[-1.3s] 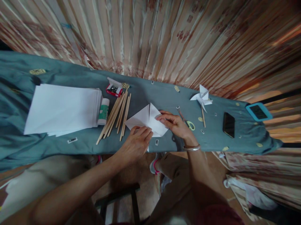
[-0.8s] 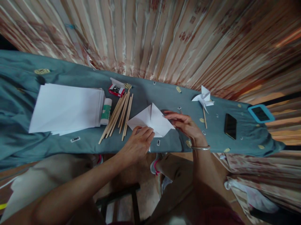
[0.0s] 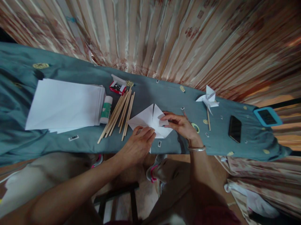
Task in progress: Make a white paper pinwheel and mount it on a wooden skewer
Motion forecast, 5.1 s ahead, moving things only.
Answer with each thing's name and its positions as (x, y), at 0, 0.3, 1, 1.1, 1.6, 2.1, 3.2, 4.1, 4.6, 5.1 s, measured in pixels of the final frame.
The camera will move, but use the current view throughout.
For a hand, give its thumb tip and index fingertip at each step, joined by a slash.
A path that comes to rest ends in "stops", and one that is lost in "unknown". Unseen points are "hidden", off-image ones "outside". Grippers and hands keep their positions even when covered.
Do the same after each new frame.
right hand: (164, 124)/(161, 121) (162, 122)/(159, 122) (160, 123)/(157, 112) (160, 123)/(158, 112) (160, 123)/(158, 113) (159, 123)/(158, 113) (160, 122)/(159, 113) (164, 119)/(162, 112) (164, 119)/(163, 111) (166, 121)/(165, 113)

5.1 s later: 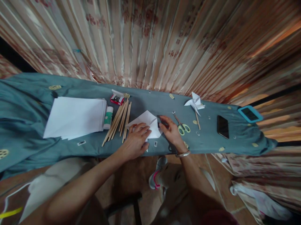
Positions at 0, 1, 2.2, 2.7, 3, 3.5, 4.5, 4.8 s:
partly folded white paper pinwheel: (146, 124) (145, 128) (154, 131) (152, 132) (150, 132) (147, 131) (146, 132) (150, 135)
left hand: (147, 143)/(152, 134) (136, 139)/(138, 128) (141, 126)/(140, 111) (144, 132)/(146, 126) (140, 138)/(141, 120) (136, 130)/(143, 126) (129, 130)/(136, 118) (137, 120)/(143, 109)
right hand: (159, 124)/(158, 117) (153, 112)/(151, 111) (161, 141)/(160, 127) (168, 132)/(167, 125) (162, 130)/(162, 124) (161, 144)/(153, 133) (162, 128)/(158, 120) (169, 136)/(165, 130)

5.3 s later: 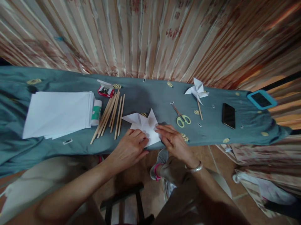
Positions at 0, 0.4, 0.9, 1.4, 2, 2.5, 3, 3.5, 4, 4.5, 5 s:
partly folded white paper pinwheel: (145, 127) (144, 125) (141, 122) (140, 121) (139, 122) (140, 119) (138, 119) stops
left hand: (147, 151)/(147, 144) (142, 143)/(143, 143) (136, 138)/(138, 136) (134, 140)/(137, 138) (135, 139)/(136, 138) (136, 138)/(137, 139) (136, 139)/(137, 140) (135, 138)/(138, 134) (136, 139)/(141, 135) stops
right hand: (162, 135)/(153, 131) (163, 134)/(154, 130) (155, 137)/(146, 133) (152, 135)/(147, 133) (153, 129)/(148, 127) (156, 129)/(151, 126) (145, 127)/(145, 128) (143, 124)/(141, 125) stops

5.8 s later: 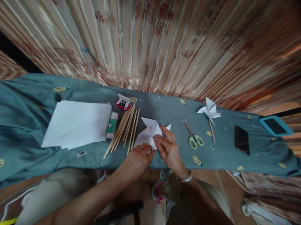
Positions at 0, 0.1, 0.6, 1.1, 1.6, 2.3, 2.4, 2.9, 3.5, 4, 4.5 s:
partly folded white paper pinwheel: (150, 134) (151, 134) (151, 134) (150, 134) (150, 134) (149, 135) (150, 134) (153, 137) (162, 142) stops
left hand: (150, 158)/(154, 154) (150, 157)/(154, 154) (149, 158)/(153, 154) (149, 157)/(154, 154) (149, 158)/(152, 155) (148, 157)/(147, 157) (146, 157)/(146, 155) (145, 155)/(146, 155) (142, 140)/(148, 138) (158, 163)/(161, 161) (157, 163)/(160, 162)
right hand: (157, 142)/(152, 139) (157, 142)/(152, 139) (156, 142)/(151, 137) (155, 143)/(149, 138) (155, 142)/(148, 135) (154, 140)/(147, 131) (156, 140)/(149, 136) (166, 135)/(158, 128) (180, 146)/(174, 147) (181, 153)/(174, 149) (181, 157)/(176, 153)

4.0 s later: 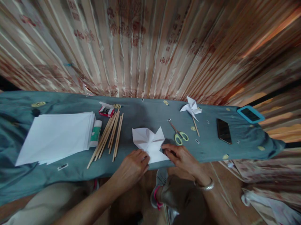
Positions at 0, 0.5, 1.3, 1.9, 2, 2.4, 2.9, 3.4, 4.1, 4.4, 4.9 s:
partly folded white paper pinwheel: (150, 144) (150, 144) (150, 146) (148, 146) (147, 146) (146, 146) (148, 144) (149, 138) (150, 137) (149, 139) (149, 143)
left hand: (146, 166)/(148, 163) (144, 165)/(148, 163) (135, 166)/(138, 165) (147, 167)/(147, 167) (148, 168)/(149, 162) (135, 153)/(139, 148) (128, 147)/(135, 144) (136, 153)/(143, 151) (142, 146)/(149, 141) (142, 148)/(147, 144) (139, 145)/(143, 141)
right hand: (166, 152)/(160, 149) (166, 155)/(162, 152) (160, 157)/(155, 155) (149, 168)/(147, 169) (150, 166)/(148, 169) (149, 166)/(149, 165) (157, 162)/(152, 159) (152, 147)/(154, 142) (152, 145)/(150, 144) (154, 147)/(150, 146) (163, 152)/(158, 149)

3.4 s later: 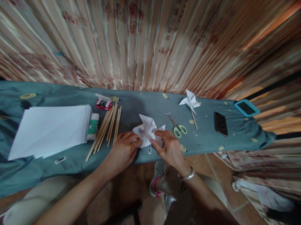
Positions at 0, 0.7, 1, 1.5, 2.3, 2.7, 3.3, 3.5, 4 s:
partly folded white paper pinwheel: (148, 131) (149, 130) (148, 131) (148, 136) (149, 138) (149, 141) (151, 139) stops
left hand: (135, 146)/(142, 144) (141, 139)/(148, 134) (141, 140)/(146, 137) (138, 138)/(142, 134) (133, 147)/(137, 136) (143, 141)/(148, 140) (145, 145)/(150, 143) (143, 143)/(149, 140) (141, 143)/(148, 141)
right hand: (151, 140)/(153, 135) (151, 138)/(149, 137) (153, 140)/(149, 139) (162, 144)/(157, 141) (143, 163)/(144, 148) (149, 160)/(146, 158) (156, 148)/(154, 148) (155, 146)/(154, 145) (154, 148)/(151, 146)

